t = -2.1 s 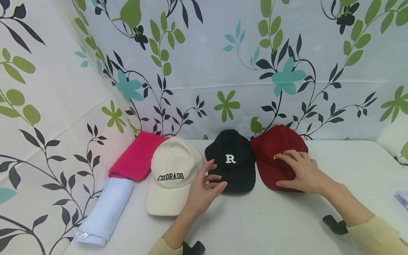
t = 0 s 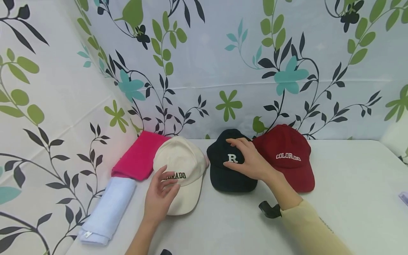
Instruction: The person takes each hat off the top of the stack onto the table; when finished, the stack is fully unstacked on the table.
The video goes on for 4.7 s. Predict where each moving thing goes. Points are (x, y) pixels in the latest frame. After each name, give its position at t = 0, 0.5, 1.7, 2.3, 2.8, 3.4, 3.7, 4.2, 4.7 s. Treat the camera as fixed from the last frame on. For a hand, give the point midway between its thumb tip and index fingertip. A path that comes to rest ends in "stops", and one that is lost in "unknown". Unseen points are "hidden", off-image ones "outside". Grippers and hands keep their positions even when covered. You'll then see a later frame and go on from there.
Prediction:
left hand: (170, 176) (157, 174) (147, 179) (149, 181) (151, 183) (151, 185) (150, 185) (151, 183) (155, 182)
right hand: (223, 152) (208, 151) (188, 148) (186, 152) (186, 154) (187, 155) (188, 154) (189, 150) (192, 144)

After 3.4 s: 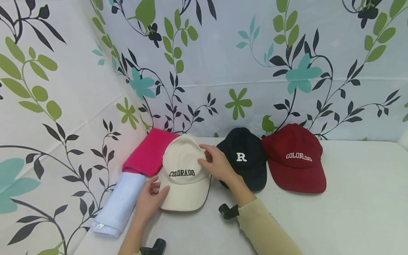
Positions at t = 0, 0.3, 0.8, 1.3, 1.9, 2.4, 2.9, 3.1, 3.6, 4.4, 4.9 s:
cream COLORADO baseball cap: (184, 171) (185, 171) (185, 169) (188, 165) (193, 164) (197, 162) (203, 160) (207, 158) (220, 157) (242, 152) (257, 149)
left hand: (160, 182) (160, 182) (161, 180) (165, 178) (168, 177) (172, 175) (178, 173) (182, 172) (193, 168) (213, 163) (228, 160)
right hand: (196, 153) (197, 152) (198, 148) (202, 142) (207, 141) (212, 138) (218, 135) (222, 134) (237, 134) (261, 130) (275, 126)

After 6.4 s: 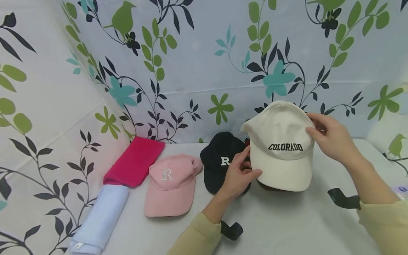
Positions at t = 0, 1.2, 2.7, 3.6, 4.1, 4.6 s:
cream COLORADO baseball cap: (282, 146) (314, 143) (337, 146) (340, 151) (336, 155) (334, 154)
left hand: (252, 157) (281, 154) (307, 161) (316, 169) stops
right hand: (304, 122) (339, 119) (364, 123) (362, 130) (357, 135) (356, 136)

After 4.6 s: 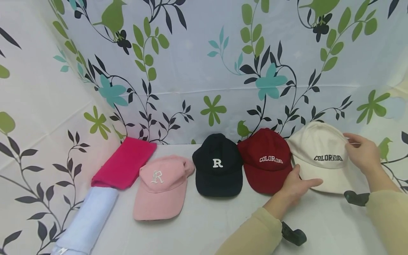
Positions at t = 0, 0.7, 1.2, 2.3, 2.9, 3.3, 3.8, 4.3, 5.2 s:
left hand: (305, 172) (300, 168) (299, 168) (288, 166) (275, 165) (267, 167) (261, 168) (258, 169) (242, 165)
right hand: (345, 139) (341, 136) (338, 133) (326, 138) (317, 156) (317, 161) (315, 165) (314, 165) (311, 155)

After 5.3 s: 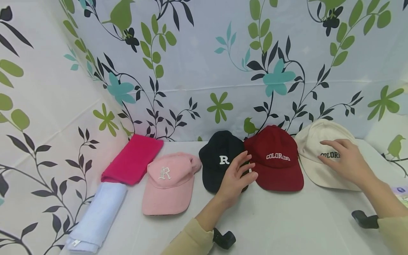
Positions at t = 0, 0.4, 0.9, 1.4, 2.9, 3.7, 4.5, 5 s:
left hand: (248, 162) (236, 162) (224, 163) (209, 163) (162, 176) (143, 182) (143, 188) (144, 190)
right hand: (317, 150) (300, 145) (272, 144) (250, 146) (197, 156) (183, 159) (182, 163) (182, 164)

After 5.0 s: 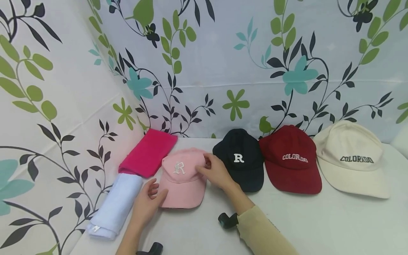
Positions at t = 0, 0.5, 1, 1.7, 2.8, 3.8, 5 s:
pink baseball cap with R logo: (183, 177) (182, 178) (183, 178) (186, 179) (191, 173) (192, 169) (193, 157)
left hand: (159, 184) (159, 183) (160, 183) (163, 183) (167, 178) (169, 174) (171, 161)
right hand: (196, 160) (195, 156) (196, 155) (198, 153) (203, 147) (203, 142) (203, 131)

